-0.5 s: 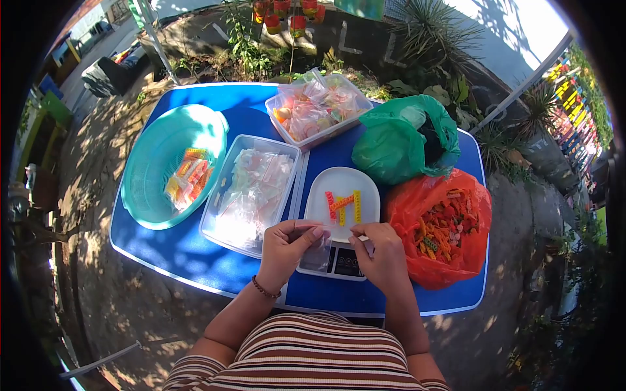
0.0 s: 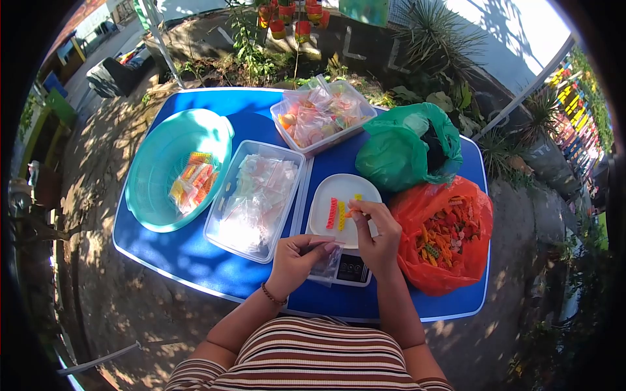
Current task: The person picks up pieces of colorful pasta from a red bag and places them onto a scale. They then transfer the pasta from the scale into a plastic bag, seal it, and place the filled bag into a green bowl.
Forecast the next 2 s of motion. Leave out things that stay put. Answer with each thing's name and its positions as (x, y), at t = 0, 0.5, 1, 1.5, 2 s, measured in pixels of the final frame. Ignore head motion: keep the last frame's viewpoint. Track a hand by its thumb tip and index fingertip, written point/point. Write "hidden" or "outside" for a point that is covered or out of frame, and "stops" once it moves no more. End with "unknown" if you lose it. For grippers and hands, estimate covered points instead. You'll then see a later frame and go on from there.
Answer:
small clear plastic bag: (325, 263) (340, 259) (339, 252) (342, 251) (336, 273)
left hand: (332, 246)/(333, 242) (345, 265)/(342, 245) (345, 252)/(340, 244) (334, 255)/(339, 235) (343, 286)/(356, 261)
right hand: (353, 217)/(352, 205) (364, 248)/(358, 243) (341, 253)/(349, 254) (350, 249)/(358, 253) (355, 270)/(358, 264)

